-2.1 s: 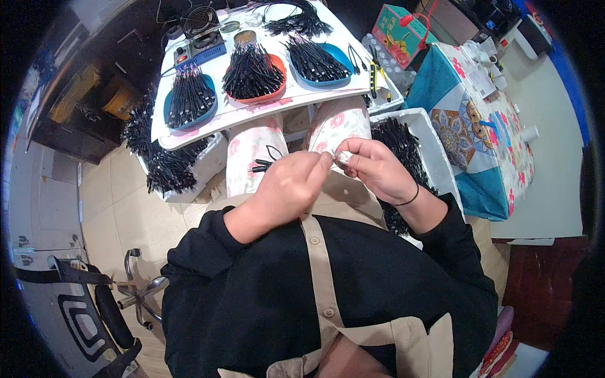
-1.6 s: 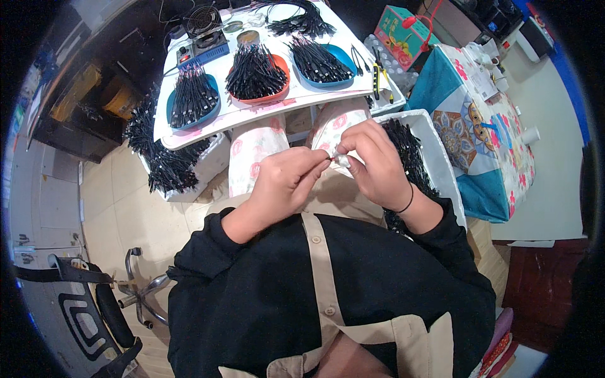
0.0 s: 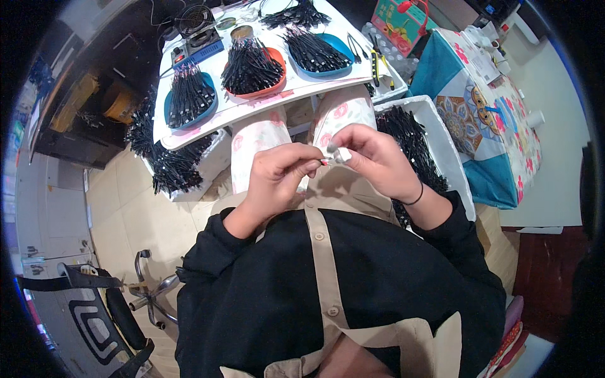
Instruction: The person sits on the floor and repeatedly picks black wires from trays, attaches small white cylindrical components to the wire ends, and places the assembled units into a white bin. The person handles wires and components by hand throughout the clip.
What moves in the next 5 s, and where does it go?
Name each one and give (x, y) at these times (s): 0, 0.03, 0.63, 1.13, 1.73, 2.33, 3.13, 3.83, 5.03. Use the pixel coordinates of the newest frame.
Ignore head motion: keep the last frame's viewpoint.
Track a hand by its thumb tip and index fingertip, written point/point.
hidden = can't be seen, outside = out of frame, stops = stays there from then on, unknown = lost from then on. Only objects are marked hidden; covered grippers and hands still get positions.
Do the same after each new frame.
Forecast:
black multi-head cable bundle: (323, 162) (321, 161) (321, 169) (324, 164) (301, 101) (270, 81) (236, 131) (236, 129) (225, 132)
left hand: (312, 165)/(319, 157) (312, 163)/(317, 157) (315, 171)/(320, 167) (315, 166)/(323, 160) (297, 106)/(298, 99) (259, 67)/(263, 57) (231, 41)/(232, 39) (230, 39)/(230, 38) (191, 48)/(191, 47)
right hand: (342, 159)/(335, 153) (343, 159)/(338, 149) (340, 169)/(330, 162) (335, 164)/(333, 155) (319, 104)/(316, 87) (314, 73)/(314, 62) (304, 117)/(306, 110) (306, 115)/(311, 112) (305, 124)/(311, 116)

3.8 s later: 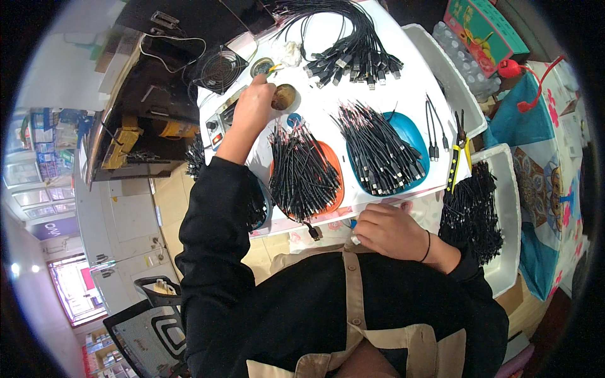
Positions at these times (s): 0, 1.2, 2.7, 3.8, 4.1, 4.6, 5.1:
black multi-head cable bundle: (295, 219) (285, 211) (514, 203) hidden hidden hidden hidden
short black cable: hidden hidden hidden hidden (232, 181) (205, 193) (274, 256)
short black cable: hidden hidden hidden hidden (327, 149) (313, 134) (312, 253)
left hand: (272, 97)/(271, 94) (227, 110)/(227, 107) outside (225, 180)/(221, 182) (231, 181)/(228, 183) (203, 194)/(202, 192) (255, 223)/(267, 217)
right hand: (361, 238)/(367, 234) (360, 241)/(367, 237) (507, 219)/(506, 222) (339, 186)/(344, 181) (332, 158)/(340, 155) (325, 155)/(329, 151) (314, 256)/(316, 252)

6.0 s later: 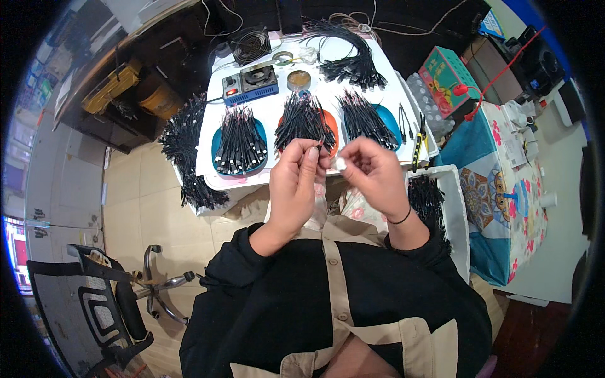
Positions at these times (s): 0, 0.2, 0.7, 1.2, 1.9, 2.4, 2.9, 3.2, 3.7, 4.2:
short black cable: (319, 151) (327, 155) (318, 194) (316, 201) (322, 202) (335, 192) (329, 181) (329, 180) (326, 185) (330, 174)
short black cable: (321, 149) (329, 153) (318, 194) hidden hidden hidden hidden hidden hidden hidden
short black cable: hidden hidden hidden hidden hidden hidden (375, 118) (373, 116) (362, 112) (375, 101)
left hand: (316, 149)/(324, 150) (321, 152)/(327, 155) (325, 155)/(334, 160) (329, 162)/(338, 166) (332, 166)/(342, 170) (344, 174)/(352, 172) (336, 151)/(344, 151) (336, 151)/(342, 152) (330, 153)/(338, 154) (328, 139)/(337, 137)
right hand: (339, 165)/(340, 159) (341, 151)/(339, 143) (348, 155)/(343, 147) (343, 159)/(340, 150) (347, 162)/(343, 153) (354, 162)/(334, 151) (378, 115)/(380, 116) (377, 113)/(379, 115) (365, 116)/(370, 116) (378, 114)/(381, 111)

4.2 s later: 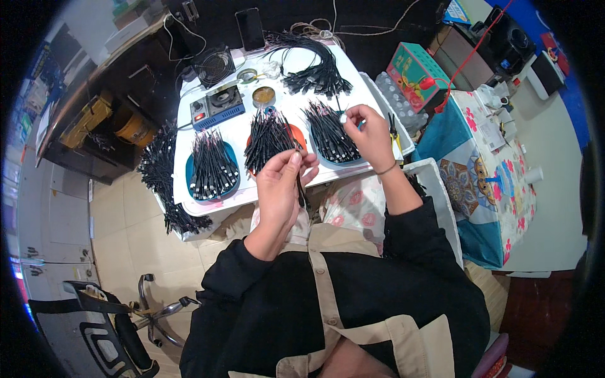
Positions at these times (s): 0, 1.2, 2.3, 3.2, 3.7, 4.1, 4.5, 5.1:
short black cable: (301, 189) (318, 164) (320, 172) (292, 192) (325, 142) (326, 233) (317, 252) (323, 244)
short black cable: (339, 109) (323, 159) (322, 170) hidden hidden hidden hidden hidden
long black USB cable: hidden hidden hidden (356, 85) (353, 196) (339, 210) (338, 227) (326, 240)
left hand: (295, 154)/(303, 151) (318, 162)/(324, 158) (319, 174)/(324, 169) (298, 164)/(306, 164) (325, 105)/(334, 109) (345, 203)/(346, 209) (324, 223)/(337, 219) (334, 214)/(342, 207)
right hand: (344, 122)/(347, 118) (330, 158)/(328, 151) (330, 158)/(322, 159) (350, 74)/(358, 73) (347, 172)/(351, 167) (348, 202)/(339, 193) (355, 203)/(348, 195) (339, 219)/(338, 213)

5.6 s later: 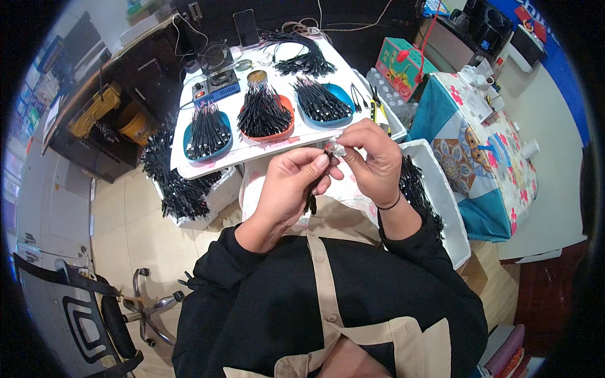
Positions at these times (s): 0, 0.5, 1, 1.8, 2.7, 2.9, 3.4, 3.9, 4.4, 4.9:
short black cable: (311, 197) (307, 206) (305, 212) (303, 217) (325, 182) (331, 184) (265, 177) (267, 183) (323, 189) (321, 203)
left hand: (323, 155)/(334, 158) (321, 164)/(331, 168) (328, 173)/(338, 176) (329, 173)/(337, 173) (323, 185)/(328, 190) (328, 187)/(331, 194) (322, 188)/(328, 177) (323, 190)/(328, 179) (320, 195)/(322, 192) (318, 205)/(324, 205)
right hand: (342, 146)/(343, 142) (345, 157)/(333, 149) (345, 165)/(332, 159) (334, 163)/(329, 150) (355, 175)/(348, 157) (347, 184)/(343, 172) (343, 178)/(339, 176) (344, 182)/(345, 175) (342, 191)/(340, 177) (338, 201)/(334, 188)

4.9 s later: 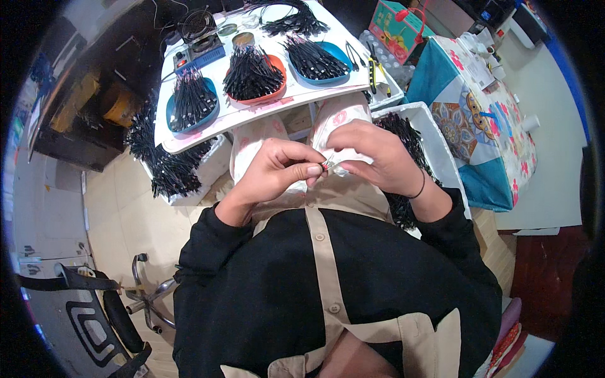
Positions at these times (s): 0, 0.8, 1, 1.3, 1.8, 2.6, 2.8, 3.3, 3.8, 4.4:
short black cable: (323, 167) (322, 172) (329, 172) (325, 172) (324, 176) (331, 184) (316, 158) (284, 101) (237, 38) (238, 48)
left hand: (319, 169)/(326, 169) (317, 172)/(324, 169) (320, 176)/(330, 169) (316, 176)/(323, 170) (317, 177)/(322, 173) (322, 185)/(334, 178) (307, 166)/(316, 158) (278, 103)/(284, 98) (238, 39)/(238, 37) (237, 48)/(237, 48)
right hand: (342, 165)/(338, 149) (340, 167)/(339, 158) (345, 172)/(340, 166) (344, 170)/(335, 165) (340, 174)/(330, 174) (344, 187)/(341, 173) (332, 162)/(327, 148) (295, 98)/(292, 84) (292, 113)/(281, 107) (292, 123)/(284, 114)

